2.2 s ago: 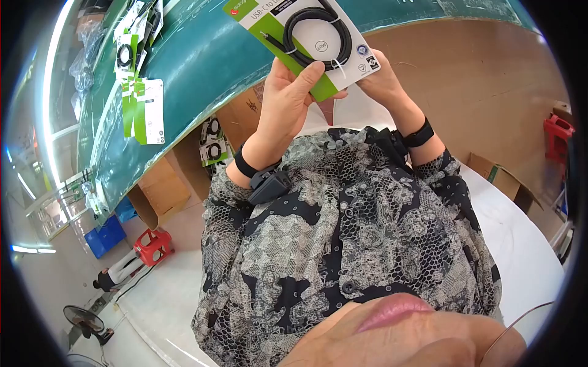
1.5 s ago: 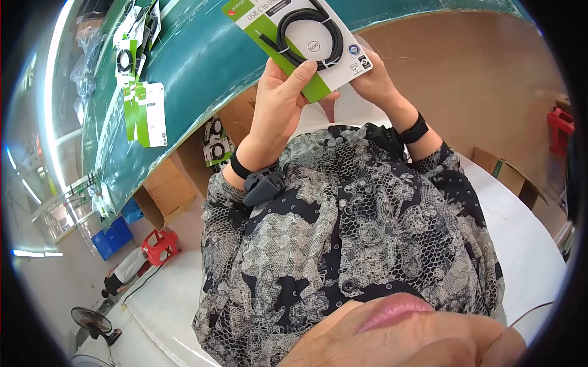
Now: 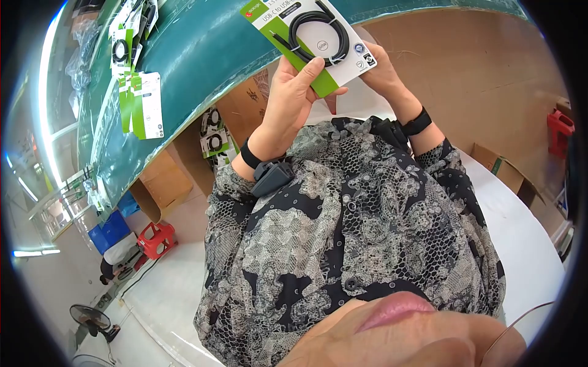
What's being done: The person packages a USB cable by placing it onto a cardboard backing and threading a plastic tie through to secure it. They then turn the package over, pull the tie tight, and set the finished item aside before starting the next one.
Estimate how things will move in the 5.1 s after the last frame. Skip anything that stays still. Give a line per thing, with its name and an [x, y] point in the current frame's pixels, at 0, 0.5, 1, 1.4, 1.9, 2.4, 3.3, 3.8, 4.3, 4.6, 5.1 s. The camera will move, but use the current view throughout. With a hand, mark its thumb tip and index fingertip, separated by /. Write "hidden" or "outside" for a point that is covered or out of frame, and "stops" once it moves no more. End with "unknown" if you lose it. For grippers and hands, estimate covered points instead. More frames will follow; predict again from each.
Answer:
green and white card with attached black cable: [311, 39] [316, 39] [282, 19] [213, 20] [114, 18] [114, 18] [114, 18] [114, 18] hidden hidden hidden
coiled black USB cable: hidden hidden hidden hidden hidden hidden hidden hidden [243, 40] [242, 28] [242, 35]
left hand: [317, 57]/[315, 42] [322, 60]/[322, 44] [273, 45]/[270, 29] [185, 42]/[190, 38] outside outside outside outside unknown
right hand: [343, 61]/[335, 48] [342, 57]/[339, 36] outside/[310, 3] outside outside outside outside unknown

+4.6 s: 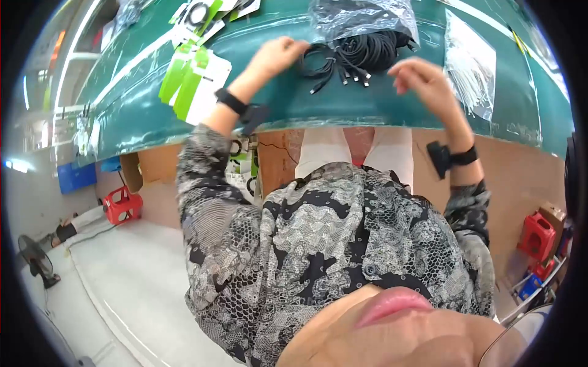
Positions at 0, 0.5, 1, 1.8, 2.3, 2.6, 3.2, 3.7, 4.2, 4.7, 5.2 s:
coiled black USB cable: [318, 62] [317, 70] [342, 74] [389, 71] [375, 81] [373, 56] [373, 72] [383, 88] [387, 96] [391, 107] [391, 120]
green and white backing card: [203, 89] [203, 89] [203, 89] [211, 83] [367, 83] [370, 76] [367, 102] stops
left hand: [301, 45]/[292, 46] [306, 75]/[301, 67] [253, 98]/[229, 88] [183, 114]/[181, 108] [339, 70]/[336, 67] [337, 65]/[335, 62] [367, 101]/[378, 103] [378, 116]/[391, 120] [384, 128]/[398, 134] [374, 122]/[393, 132] [370, 126]/[395, 134]
right hand: [401, 69]/[394, 71] [377, 100]/[372, 94] [343, 103]/[338, 101] [422, 118]/[407, 98] [408, 94]/[398, 93] [393, 60]/[383, 66] [404, 136]/[411, 126] [419, 137]/[418, 126] [429, 141]/[425, 138] [426, 143]/[416, 140] [424, 147]/[410, 144]

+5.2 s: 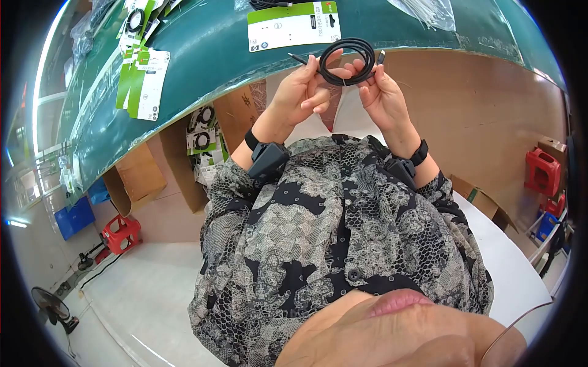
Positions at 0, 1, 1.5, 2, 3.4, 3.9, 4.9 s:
coiled black USB cable: [347, 61] [355, 80] [346, 84] [342, 83] [329, 30] [320, 44] [323, 50]
green and white backing card: [293, 27] [293, 27] [293, 27] [293, 27] [309, 34] [321, 46] [326, 56]
left hand: [306, 55]/[340, 56] [335, 70]/[350, 82] [337, 68]/[341, 92] [337, 66]/[333, 81] [298, 44]/[301, 38] [327, 62]/[325, 47] [330, 68]/[329, 55]
right hand: [383, 65]/[363, 64] [365, 72]/[363, 54] [361, 71]/[352, 65] [357, 69]/[351, 76] [350, 32]/[339, 38] [335, 52]/[337, 42] [346, 70]/[336, 62]

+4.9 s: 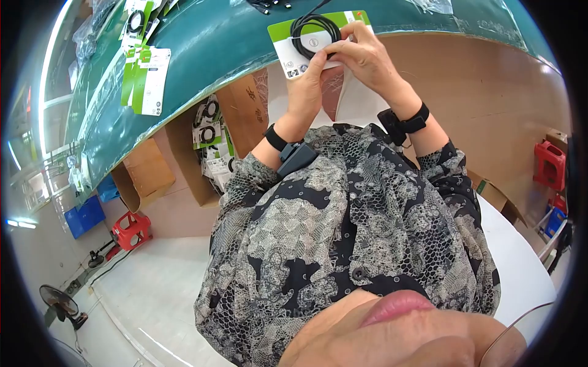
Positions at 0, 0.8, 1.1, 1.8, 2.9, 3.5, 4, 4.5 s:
coiled black USB cable: [316, 37] [312, 18] [308, 17] outside [310, 0] outside outside outside
green and white backing card: [319, 42] [325, 20] [324, 18] outside outside outside outside outside
white plastic tie: hidden hidden outside [367, 30] [354, 28] [351, 22] [349, 2] [347, 25]
left hand: [324, 54]/[323, 41] [316, 32]/[312, 21] [311, 31]/[306, 22] [304, 5]/[315, 5] [309, 11]/[323, 10] [298, 8]/[313, 4] [282, 8]/outside [300, 7]/outside
right hand: [340, 55]/[329, 47] outside outside [387, 33]/[387, 29] [366, 32]/[366, 27] [378, 23]/[378, 17] [379, 7]/outside [357, 20]/[354, 6]

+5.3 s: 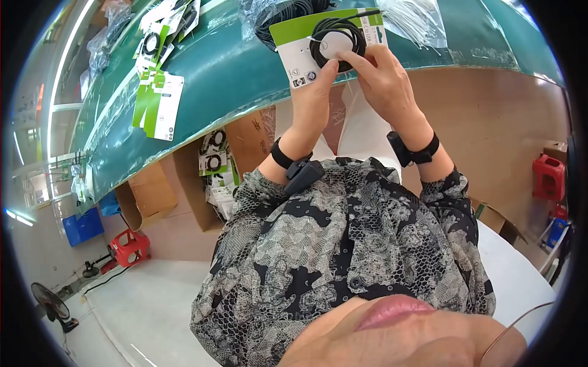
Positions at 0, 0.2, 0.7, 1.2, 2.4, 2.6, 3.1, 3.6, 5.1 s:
coiled black USB cable: [337, 45] [342, 48] [354, 57] [412, 92] [413, 146] [407, 142] [416, 160] [431, 145] [354, 48]
green and white backing card: [329, 47] [331, 47] [343, 51] [382, 86] [397, 112] [389, 109] [396, 121] [394, 124] [348, 47]
white plastic tie: [350, 75] [350, 75] [350, 76] hidden [361, 73] [349, 73] [362, 87] hidden [361, 62]
left hand: [333, 63]/[325, 45] [335, 65]/[326, 50] [343, 73]/[338, 61] [368, 100]/[367, 76] [367, 100]/[364, 87] [363, 101]/[357, 88] [366, 112]/[373, 101] [365, 120]/[373, 103] [350, 64]/[343, 53]
right hand: [362, 67]/[345, 51] [355, 78]/[346, 61] [363, 83]/[361, 73] [370, 92]/[374, 81] [359, 132]/[347, 107] [365, 129]/[350, 105] [368, 117]/[352, 99] [372, 113]/[355, 100] [369, 62]/[369, 58]

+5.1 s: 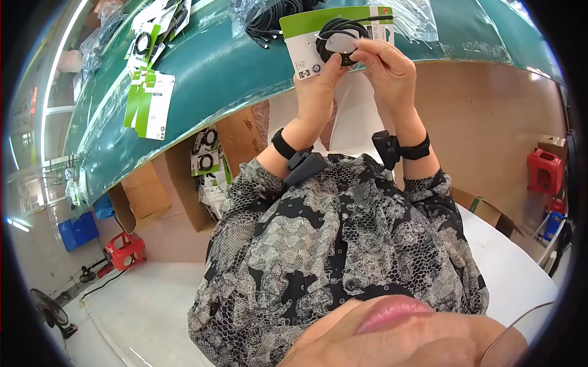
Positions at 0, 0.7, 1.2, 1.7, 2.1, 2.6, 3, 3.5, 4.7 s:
coiled black USB cable: [343, 41] [349, 44] [352, 46] [342, 45] [348, 48] [334, 59] [341, 69] [312, 54] [307, 64]
green and white backing card: [337, 40] [337, 40] [339, 43] [331, 43] [339, 47] [337, 60] [344, 69] [318, 57] [309, 71]
white plastic tie: [350, 54] [351, 55] [345, 56] [341, 56] [342, 69] [342, 83] [341, 94] [319, 76] hidden
left hand: [339, 57]/[332, 46] [340, 57]/[336, 51] [342, 59]/[338, 58] [336, 58]/[335, 57] [338, 64]/[335, 60] [325, 75]/[326, 63] [332, 85]/[334, 72] [311, 72]/[311, 58] [309, 88]/[304, 74]
right hand: [358, 54]/[358, 51] [361, 58]/[361, 52] [360, 57]/[359, 52] [351, 61]/[347, 56] [351, 59]/[350, 54] [353, 73]/[351, 65] [344, 84]/[344, 67] [341, 114]/[338, 104] [368, 70]/[363, 56]

